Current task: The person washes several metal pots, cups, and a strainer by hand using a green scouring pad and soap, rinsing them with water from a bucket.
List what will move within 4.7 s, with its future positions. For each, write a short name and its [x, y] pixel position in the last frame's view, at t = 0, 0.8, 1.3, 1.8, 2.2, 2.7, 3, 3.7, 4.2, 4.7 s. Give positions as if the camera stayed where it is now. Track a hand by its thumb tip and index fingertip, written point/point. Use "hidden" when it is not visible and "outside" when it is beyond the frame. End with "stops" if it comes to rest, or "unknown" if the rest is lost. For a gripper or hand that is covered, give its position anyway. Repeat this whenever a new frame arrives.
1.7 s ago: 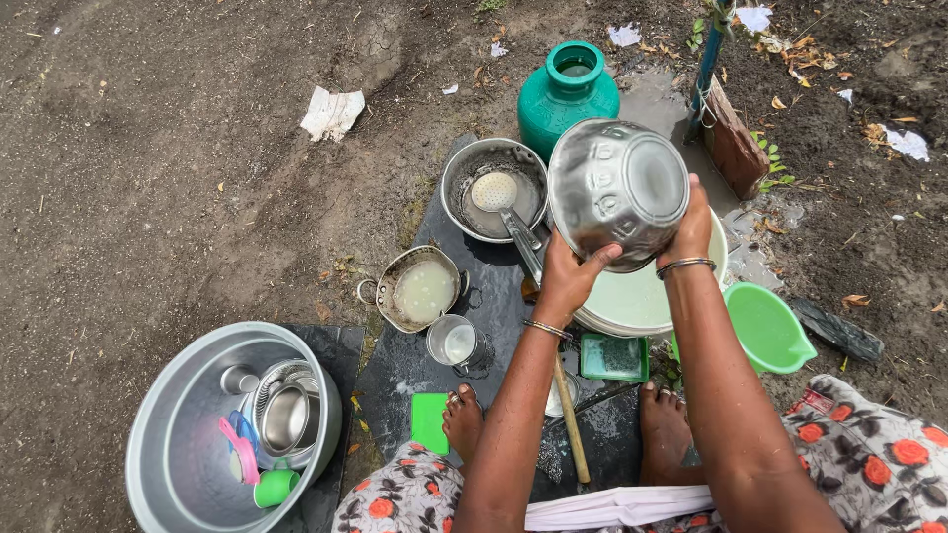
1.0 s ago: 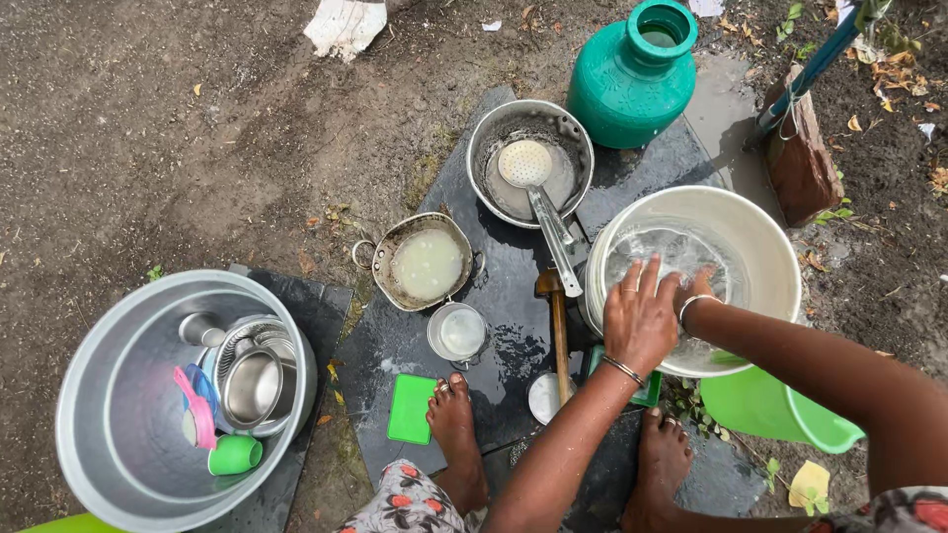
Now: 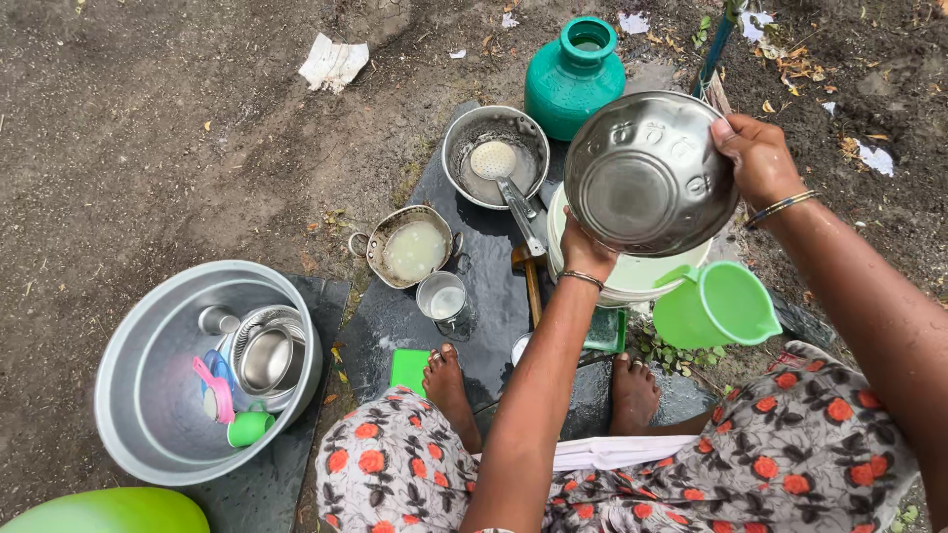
embossed steel bowl: [652, 173] [243, 379] [260, 318] stops
steel can with wire handle: [443, 301] [443, 301] [443, 301] [481, 257] [429, 196] [511, 247] [507, 227] [484, 249] [426, 232] [463, 224]
left hand: [579, 207]/[605, 195] [261, 361]/[260, 365] [425, 261]/[410, 266] [446, 248]/[448, 252] [406, 192]/[425, 187] [503, 212]/[495, 212] [505, 208]/[494, 199] [450, 219]/[455, 229] [426, 231]/[439, 227] [469, 227]/[480, 225]
right hand: [713, 124]/[696, 135] [575, 262]/[600, 257] [581, 242]/[605, 250] [611, 179]/[600, 185] [630, 185]/[619, 192] [551, 157]/[544, 147] [640, 200]/[628, 202] [591, 160]/[581, 155] [641, 201]/[635, 206] [487, 180]/[473, 172]

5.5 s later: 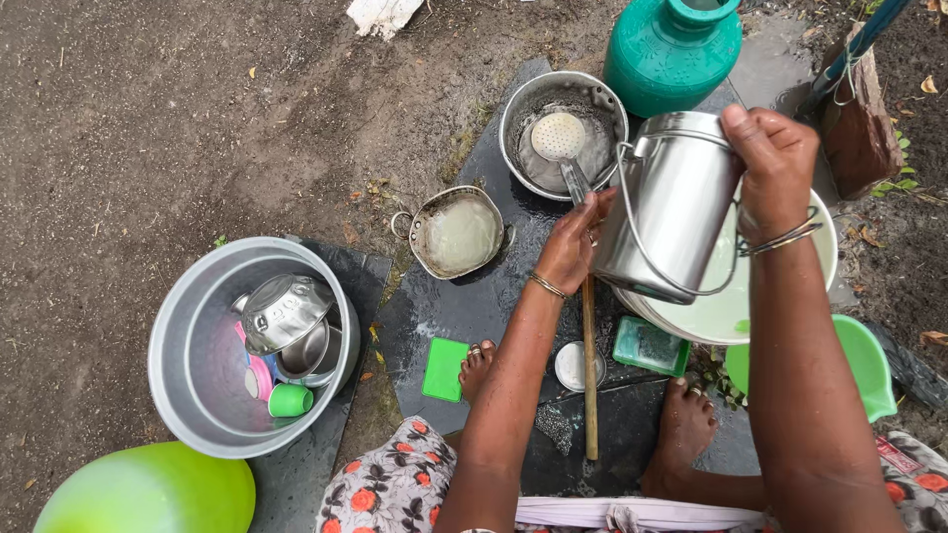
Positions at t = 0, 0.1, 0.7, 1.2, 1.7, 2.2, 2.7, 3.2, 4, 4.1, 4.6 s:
steel can with wire handle: [670, 207] [744, 218] [717, 230] [689, 267] [682, 261] [717, 279] [739, 275] [725, 252] [706, 236] stops
left hand: [583, 196]/[609, 192] [616, 191]/[638, 187] [708, 202]/[671, 187] [694, 252]/[710, 235] [695, 200]/[675, 196] [692, 179]/[720, 203] [710, 201]/[712, 218] [666, 193]/[665, 223] [650, 187]/[655, 221] stops
right hand: [722, 124]/[721, 157] [738, 132]/[749, 163] [669, 247]/[672, 231] [679, 309]/[664, 294] [668, 288]/[656, 275] [737, 219]/[730, 234] [697, 200]/[699, 216] [680, 261]/[699, 200] [701, 268]/[715, 196] [686, 275]/[702, 203] [706, 270]/[713, 219]

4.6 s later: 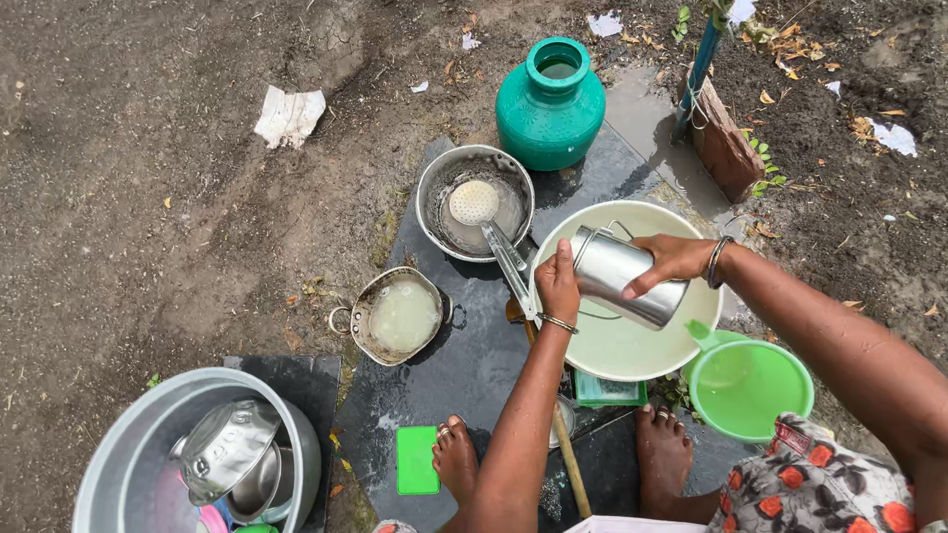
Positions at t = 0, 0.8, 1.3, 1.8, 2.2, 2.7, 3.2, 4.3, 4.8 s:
steel can with wire handle: [627, 277] [638, 275] [632, 263] [634, 271] [630, 262] [629, 259] [644, 297] [598, 303] [607, 309]
left hand: [566, 240]/[579, 266] [574, 231]/[583, 253] [578, 229]/[584, 255] [577, 230]/[590, 253] [577, 223]/[591, 249] [582, 231]/[590, 261] [600, 239]/[600, 262] [624, 268]/[606, 269] [620, 296]/[623, 289]
right hand: [627, 306]/[625, 255] [598, 292]/[603, 212] [599, 299]/[604, 220] [645, 304]/[636, 245] [626, 294]/[603, 236] [629, 290]/[627, 215] [616, 293]/[604, 230] [592, 317]/[586, 313] [586, 293]/[581, 284]

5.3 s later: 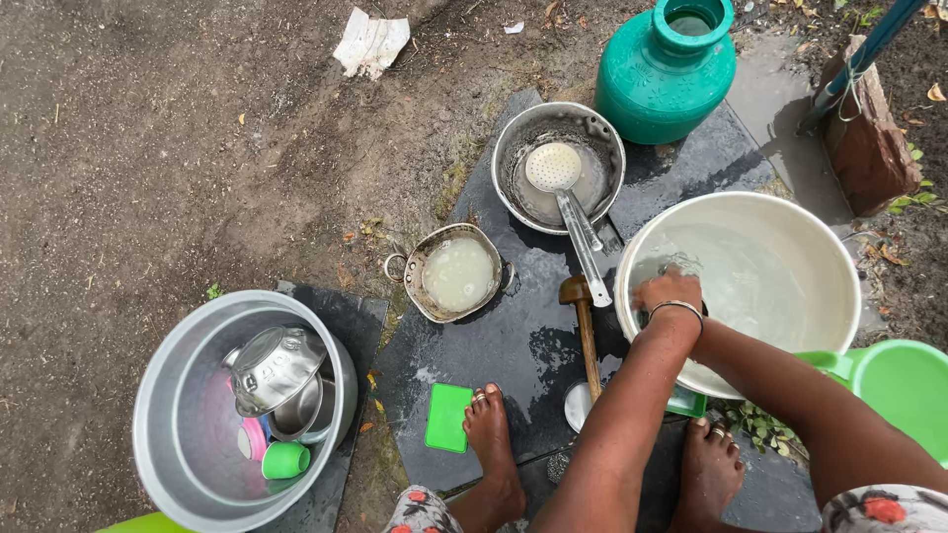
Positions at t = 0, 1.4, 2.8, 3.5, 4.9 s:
steel can with wire handle: [670, 296] [716, 333] [538, 356] [583, 344] [539, 377]
left hand: [677, 295]/[676, 284] [689, 237]/[711, 236] [454, 356]/[497, 324] [524, 358]/[538, 336] [460, 376]/[488, 327]
right hand: [645, 292]/[646, 293] [774, 292]/[764, 304] [594, 436]/[602, 418] [599, 387]/[602, 357] [647, 407]/[619, 381]

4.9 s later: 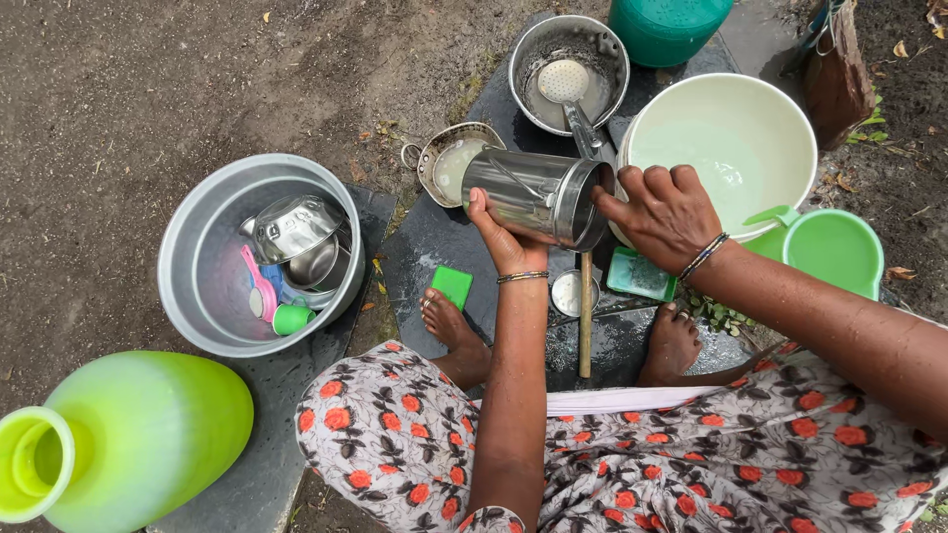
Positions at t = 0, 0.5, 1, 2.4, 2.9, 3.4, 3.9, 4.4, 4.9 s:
steel can with wire handle: [536, 198] [520, 196] [530, 207] [537, 195] [538, 194] [573, 189] [544, 183] [533, 191] [516, 196]
left hand: [471, 196]/[494, 172] [456, 213]/[480, 175] [462, 215]/[489, 174] [466, 198]/[491, 173] [467, 197]/[491, 170] [496, 190]/[531, 179] [471, 190]/[490, 174] [470, 196]/[480, 175] [447, 209]/[475, 174]
right hand: [621, 213]/[601, 191] [616, 274]/[583, 220] [580, 301]/[552, 255] [642, 225]/[618, 199] [622, 264]/[602, 216] [575, 251]/[599, 255] [655, 217]/[617, 181] [625, 255]/[607, 209] [645, 234]/[597, 192]

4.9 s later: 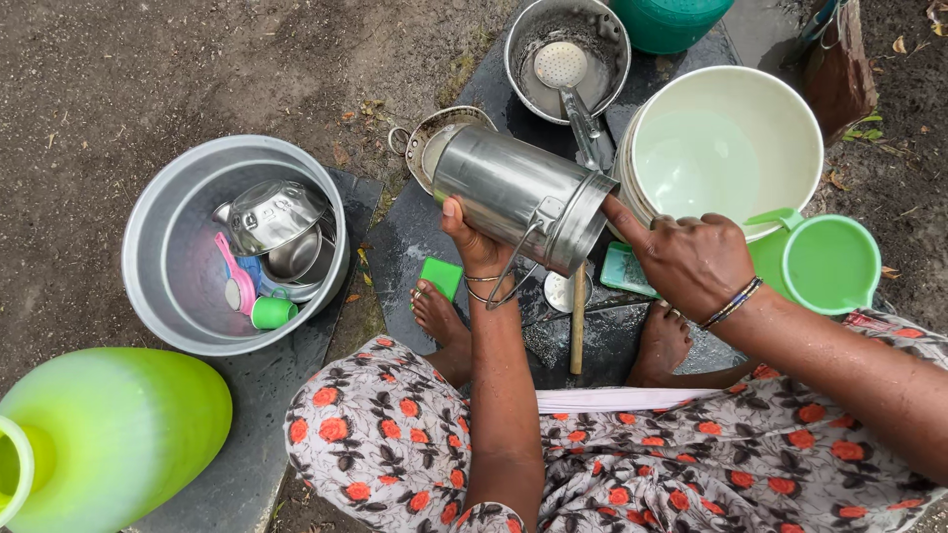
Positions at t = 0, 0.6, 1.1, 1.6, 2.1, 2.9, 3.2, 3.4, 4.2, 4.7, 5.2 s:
steel can with wire handle: [521, 197] [552, 204] [620, 169] [760, 162] [669, 220] [644, 203] [661, 209] [662, 221] [653, 216] [672, 213] [693, 182]
left hand: [448, 207]/[478, 171] [529, 195]/[558, 176] [544, 197]/[605, 200] [593, 182]/[609, 198] [675, 156]/[662, 146] [654, 175]/[643, 178] [662, 190]/[662, 191] [661, 195]/[660, 196] [649, 194]/[650, 194] [652, 183]/[650, 182] [678, 142]/[685, 160]
right hand: [654, 241]/[608, 196] [625, 244]/[604, 234] [642, 224]/[668, 218] [746, 82]/[751, 90] [644, 170]/[653, 168] [629, 219]/[633, 227] [622, 224]/[618, 225] [618, 223]/[616, 224] [609, 214]/[610, 218] [654, 209]/[654, 215] [684, 182]/[686, 181]

